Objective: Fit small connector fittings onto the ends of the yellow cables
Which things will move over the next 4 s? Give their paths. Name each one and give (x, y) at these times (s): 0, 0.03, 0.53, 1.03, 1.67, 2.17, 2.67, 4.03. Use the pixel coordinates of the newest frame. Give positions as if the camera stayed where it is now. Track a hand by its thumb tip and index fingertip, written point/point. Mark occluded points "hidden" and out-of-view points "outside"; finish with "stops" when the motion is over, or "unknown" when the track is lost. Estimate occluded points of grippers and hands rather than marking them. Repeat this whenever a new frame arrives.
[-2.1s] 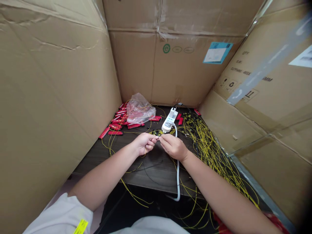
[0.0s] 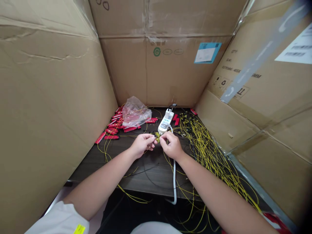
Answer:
yellow cable: (159, 138) (159, 138) (166, 131) (166, 98) outside (175, 49) (180, 40) (237, 130)
small black connector: (156, 137) (155, 137) (152, 133) (145, 117) (143, 84) (134, 95) (150, 114) (148, 136)
left hand: (157, 137)/(156, 140) (157, 136)/(155, 139) (154, 134)/(152, 137) (149, 119)/(148, 123) (145, 83)/(146, 89) (137, 96)/(136, 101) (153, 115)/(148, 121) (148, 138)/(149, 139)
right hand: (161, 138)/(162, 141) (162, 138)/(162, 141) (175, 128)/(174, 129) (186, 80)/(186, 86) unknown

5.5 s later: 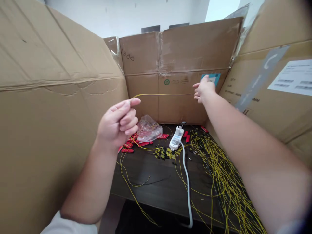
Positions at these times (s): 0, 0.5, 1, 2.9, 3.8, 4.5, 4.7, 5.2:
yellow cable: (163, 94) (128, 130) (123, 140) (122, 161) stops
yellow cable: hidden hidden hidden (212, 136) (178, 174) (179, 167) stops
left hand: (130, 104)/(139, 101) (125, 135)/(126, 133) (123, 145)/(121, 143) (159, 150)/(160, 152) (171, 150)/(171, 151) (175, 155)/(174, 156) (174, 156)/(174, 155) (173, 152)/(171, 158)

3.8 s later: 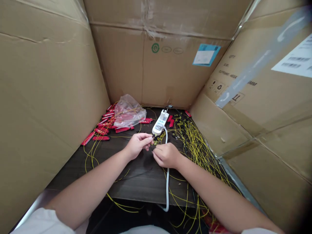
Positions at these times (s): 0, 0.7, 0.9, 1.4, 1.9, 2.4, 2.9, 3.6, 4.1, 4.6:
yellow cable: (158, 162) (160, 156) (159, 156) (159, 155) (158, 155) (158, 155) (158, 154) (158, 155) stops
small black connector: (154, 136) (156, 141) (156, 141) (156, 139) (155, 143) stops
left hand: (153, 138)/(153, 139) (157, 144)/(156, 144) (156, 144)/(156, 143) (155, 140)/(153, 146) (157, 146)/(154, 147) (158, 145)/(154, 148) (158, 147)/(155, 149) (156, 146)/(153, 150) (157, 145)/(157, 143) (156, 143)/(152, 149)
right hand: (154, 152)/(158, 155) (158, 144)/(156, 144) (158, 144)/(156, 144) (158, 142)/(156, 143) (157, 142)/(156, 145) (157, 143)/(157, 146) (158, 143)/(158, 146) (158, 143)/(158, 147) (158, 144)/(157, 147) (157, 146)/(155, 149)

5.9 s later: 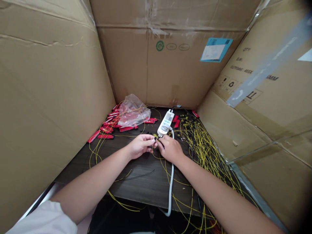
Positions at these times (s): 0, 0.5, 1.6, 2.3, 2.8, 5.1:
yellow cable: (160, 156) (159, 157) (161, 157) (196, 88) (231, 128) hidden
small black connector: (156, 138) (157, 140) (159, 140) (161, 124) (160, 123) hidden
left hand: (157, 141)/(157, 143) (159, 143)/(157, 145) (159, 140)/(157, 143) (164, 125)/(163, 129) (164, 127)/(161, 131) unknown
right hand: (158, 142)/(159, 144) (160, 144)/(157, 140) (165, 141)/(165, 147) (228, 69)/(239, 62) (178, 63)/(179, 63) unknown

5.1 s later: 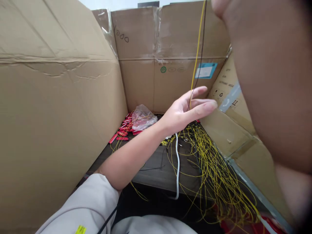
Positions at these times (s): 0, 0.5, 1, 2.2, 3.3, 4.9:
yellow cable: (197, 52) (155, 56) (126, 123) (117, 152) stops
left hand: (210, 102)/(209, 91) (115, 76)/(127, 76) (123, 125)/(123, 125) (145, 140)/(146, 142) (145, 140)/(146, 144) (144, 141)/(144, 145)

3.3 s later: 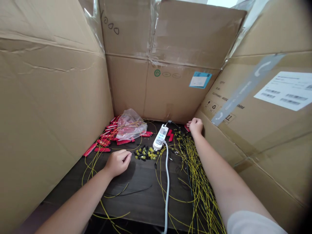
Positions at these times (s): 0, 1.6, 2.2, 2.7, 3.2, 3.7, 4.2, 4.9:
yellow cable: hidden hidden hidden (149, 126) (154, 152) (154, 152) (154, 152) (151, 152)
left hand: (130, 155)/(131, 159) (128, 155)/(129, 159) (127, 150)/(129, 153) (148, 129)/(148, 120) (153, 153)/(156, 149) (152, 153)/(155, 150) (149, 148)/(150, 150) (151, 151)/(150, 150)

